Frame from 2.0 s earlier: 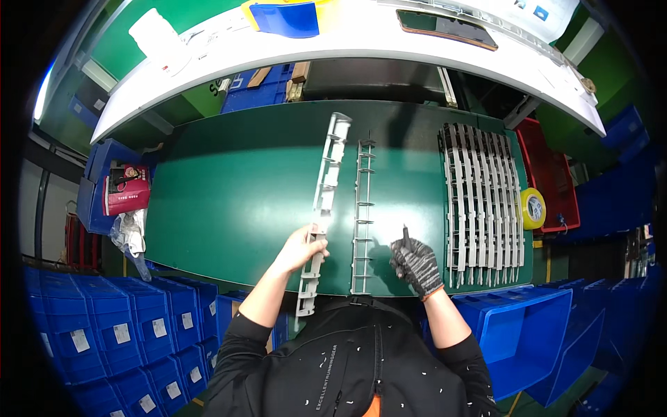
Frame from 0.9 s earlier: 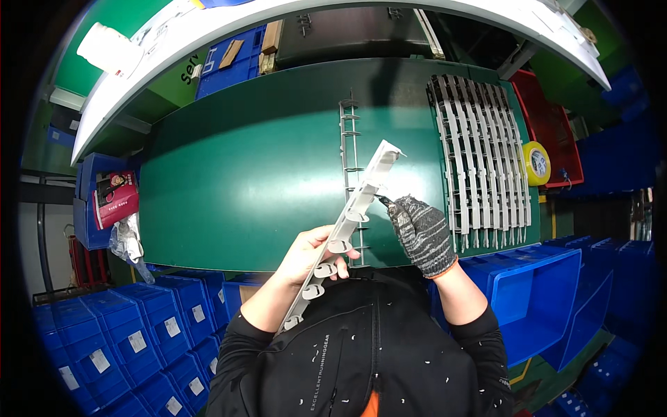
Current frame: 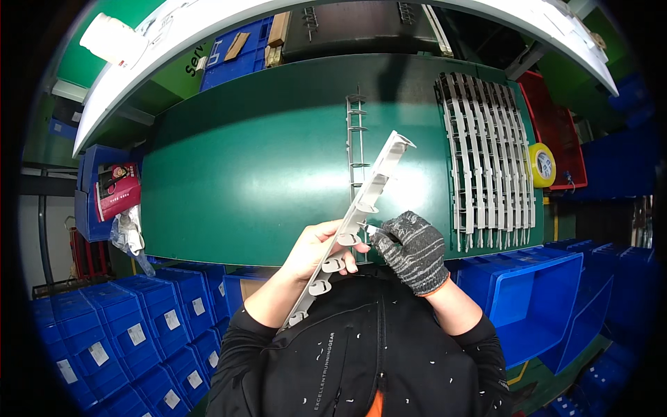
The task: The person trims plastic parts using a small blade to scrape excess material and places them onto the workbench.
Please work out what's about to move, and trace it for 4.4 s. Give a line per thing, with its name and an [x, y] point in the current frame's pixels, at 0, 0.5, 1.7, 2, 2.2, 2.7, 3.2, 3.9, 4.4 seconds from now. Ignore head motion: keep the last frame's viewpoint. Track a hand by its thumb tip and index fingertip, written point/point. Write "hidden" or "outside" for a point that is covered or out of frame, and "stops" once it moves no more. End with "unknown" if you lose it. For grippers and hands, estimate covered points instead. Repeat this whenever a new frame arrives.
grey ribbed plastic rail: [349, 224] [369, 233] [394, 215] [355, 194] [361, 193] [370, 188] [389, 179] [388, 152] [383, 184]
small dark trimming blade: [373, 230] [432, 185] [408, 213] [416, 204] [390, 203] [393, 193] [399, 189] [369, 210] [411, 194]
left hand: [344, 235]/[358, 225] [351, 229]/[376, 232] [346, 245]/[362, 239] [350, 234]/[353, 233] [358, 238]/[353, 234] [359, 236]/[354, 230] [366, 230]/[365, 214] [340, 214]/[351, 219] [336, 220]/[340, 228]
right hand: [383, 237]/[386, 232] [430, 188]/[404, 187] [408, 218]/[402, 217] [414, 209]/[408, 220] [397, 211]/[395, 213] [400, 210]/[398, 212] [389, 201]/[387, 198] [375, 223]/[372, 219] [410, 205]/[400, 212]

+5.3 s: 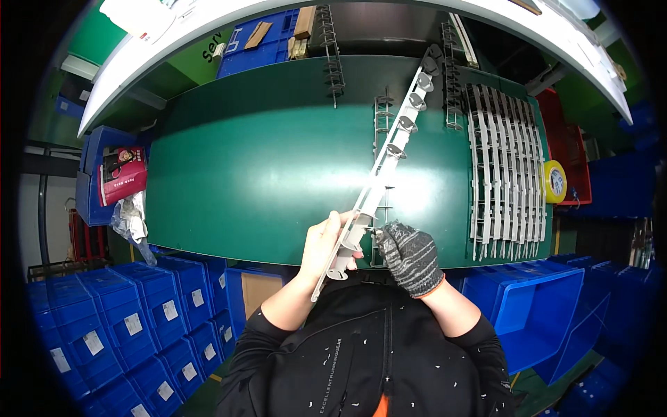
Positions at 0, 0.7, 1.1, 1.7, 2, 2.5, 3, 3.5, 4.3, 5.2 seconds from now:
grey ribbed plastic rail: [386, 162] [287, 177] [297, 174] stops
grey ribbed plastic rail: [382, 182] [382, 174] [369, 180] [320, 231] [350, 260] [349, 261] [349, 263] [351, 265] [224, 217] [390, 195]
small dark trimming blade: [377, 232] hidden hidden [405, 215] [385, 231] [393, 225] [391, 229] [409, 219] [412, 207] [509, 167]
left hand: [334, 212]/[358, 215] [286, 219]/[291, 216] [277, 165]/[280, 159] [332, 170]/[335, 171] [374, 206]/[379, 212] [381, 209]/[385, 218] [379, 211]/[384, 219] [380, 213]/[384, 220] [79, 279]/[104, 295] [251, 221]/[262, 226]
right hand: [384, 237]/[385, 237] [375, 209]/[388, 198] [393, 231]/[397, 220] [407, 229]/[404, 229] [390, 242]/[391, 237] [402, 236]/[409, 229] [392, 242]/[391, 236] [407, 230]/[408, 234] [396, 217]/[390, 209] [476, 159]/[478, 147]

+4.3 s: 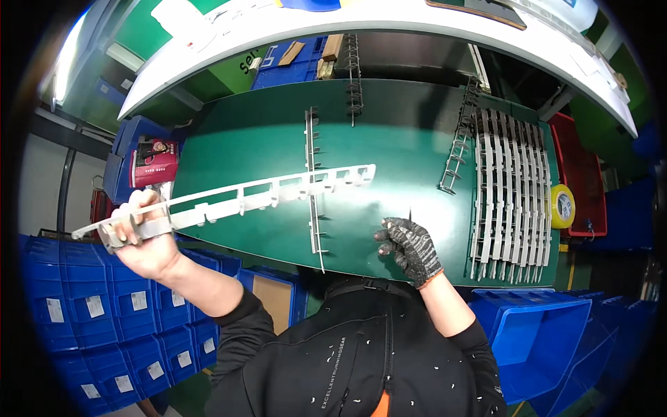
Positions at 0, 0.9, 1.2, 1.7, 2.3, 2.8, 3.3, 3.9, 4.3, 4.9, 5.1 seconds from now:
grey ribbed plastic rail: [240, 200] [387, 202] [367, 223] [357, 220] [351, 221] [354, 221] [360, 222] [361, 227] [426, 200] [407, 182] [413, 185]
small dark trimming blade: [410, 218] [500, 181] [440, 170] [381, 222] [395, 214] [386, 216] [396, 197] [429, 193] [410, 215] [383, 245] [394, 239]
left hand: [107, 219]/[125, 239] [263, 212]/[272, 218] [350, 202]/[368, 218] [368, 197]/[377, 207] [358, 195]/[376, 201] [359, 193]/[376, 201] [370, 205]/[365, 219] [375, 210]/[365, 221] [341, 231]/[347, 235] [348, 228]/[350, 248] [363, 233]/[367, 249]
right hand: [393, 225]/[389, 218] [468, 173]/[471, 162] [418, 184]/[413, 178] [385, 233]/[393, 231] [399, 227]/[403, 224] [392, 228]/[396, 225] [407, 210]/[405, 208] [420, 206]/[413, 211] [513, 172]/[510, 166] [397, 246]/[395, 243] [401, 254]/[400, 248]

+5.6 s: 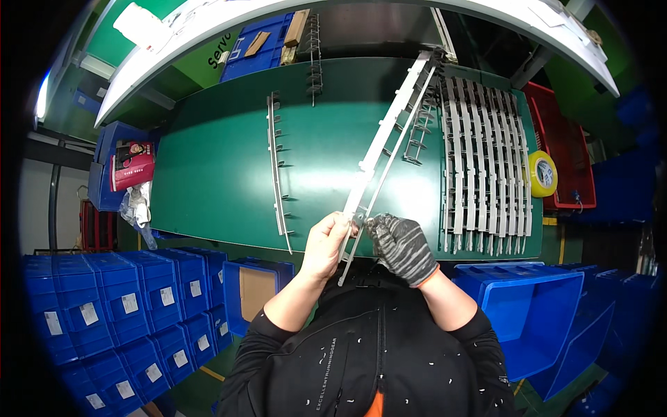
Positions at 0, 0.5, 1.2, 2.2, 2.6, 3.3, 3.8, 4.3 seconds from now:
grey ribbed plastic rail: [275, 167] [275, 167] [275, 167] [280, 171] [214, 174] [262, 203] [273, 210] [285, 193]
grey ribbed plastic rail: [379, 158] [371, 182] [450, 195] [399, 151] [343, 146] [308, 191] [298, 208] [310, 183]
left hand: [348, 221]/[351, 230] [378, 255]/[372, 239] [374, 179]/[365, 150] [284, 202]/[275, 186] [235, 222]/[228, 208] [253, 212]/[262, 206] [260, 214]/[272, 210] [275, 203]/[284, 200]
right hand: [372, 234]/[372, 238] [370, 226]/[381, 204] [441, 273]/[449, 260] [389, 226]/[396, 211] [342, 215]/[344, 198] [304, 221]/[305, 212] [291, 238]/[291, 231] [301, 219]/[308, 200]

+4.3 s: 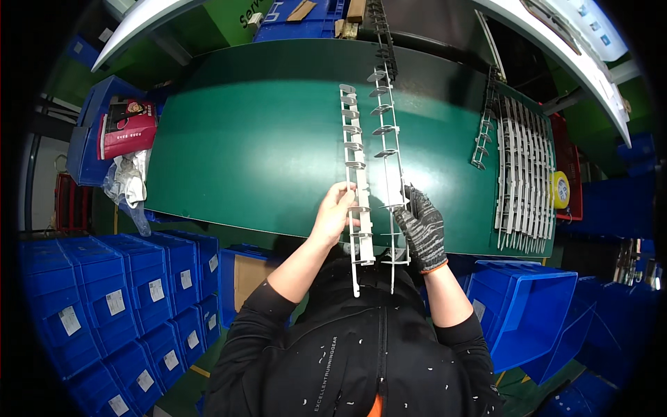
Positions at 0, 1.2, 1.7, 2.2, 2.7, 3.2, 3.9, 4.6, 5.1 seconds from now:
grey ribbed plastic rail: [356, 179] [359, 159] [464, 168] [489, 160] [496, 155] stops
grey ribbed plastic rail: [392, 172] [363, 167] [465, 170] [489, 160] stops
grey ribbed plastic rail: [382, 35] [382, 35] [382, 35] [382, 35] [382, 35] [390, 49] [430, 144] [387, 150] [476, 207]
grey ribbed plastic rail: [486, 119] [475, 116] [441, 166] stops
small dark trimming blade: hidden [428, 160] hidden hidden hidden hidden [437, 220] [441, 228] [497, 169]
left hand: [352, 190]/[355, 187] [356, 163]/[345, 157] [456, 160]/[444, 150] [485, 167]/[468, 153] [494, 169]/[472, 143] [394, 98]/[384, 86] [402, 227]/[404, 204] [369, 162]/[363, 162] [410, 244]/[412, 233]
right hand: [395, 211]/[400, 191] [438, 164]/[437, 167] [494, 181]/[494, 172] [511, 218]/[510, 212] [505, 218]/[502, 212] [467, 218]/[465, 210] [434, 229]/[435, 215] [440, 238]/[434, 239] [479, 175]/[472, 177]

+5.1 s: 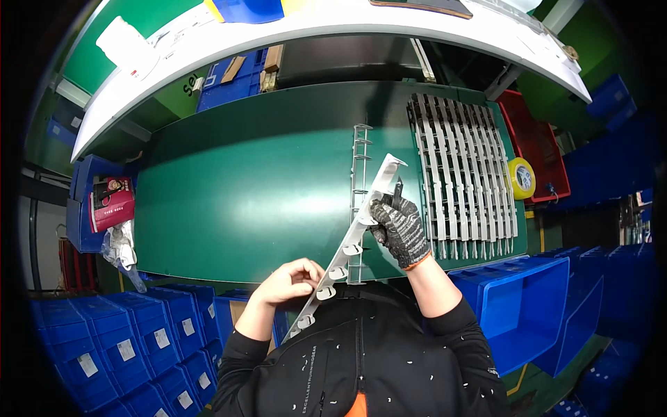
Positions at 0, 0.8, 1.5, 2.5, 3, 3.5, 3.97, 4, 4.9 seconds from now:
grey ribbed plastic rail: [349, 245] [338, 243] [331, 242] [378, 219] [384, 223] [348, 213] [358, 210] [358, 210] [360, 177]
small dark trimming blade: [398, 190] [372, 212] [357, 242] [449, 184] [396, 219] [405, 217] [354, 242] [359, 240] [349, 234]
left hand: [312, 283]/[317, 272] [338, 254]/[345, 242] [332, 247]/[342, 242] [328, 260]/[342, 252] [336, 264]/[352, 258] [334, 255]/[336, 257] [342, 257]/[336, 254] [342, 257]/[336, 254] [321, 237]/[329, 242]
right hand: [375, 204]/[371, 206] [381, 227]/[377, 222] [364, 250]/[370, 244] [460, 176]/[431, 177] [394, 227]/[390, 221] [401, 222]/[393, 228] [364, 245]/[363, 242] [365, 244]/[364, 241] [353, 244]/[353, 241]

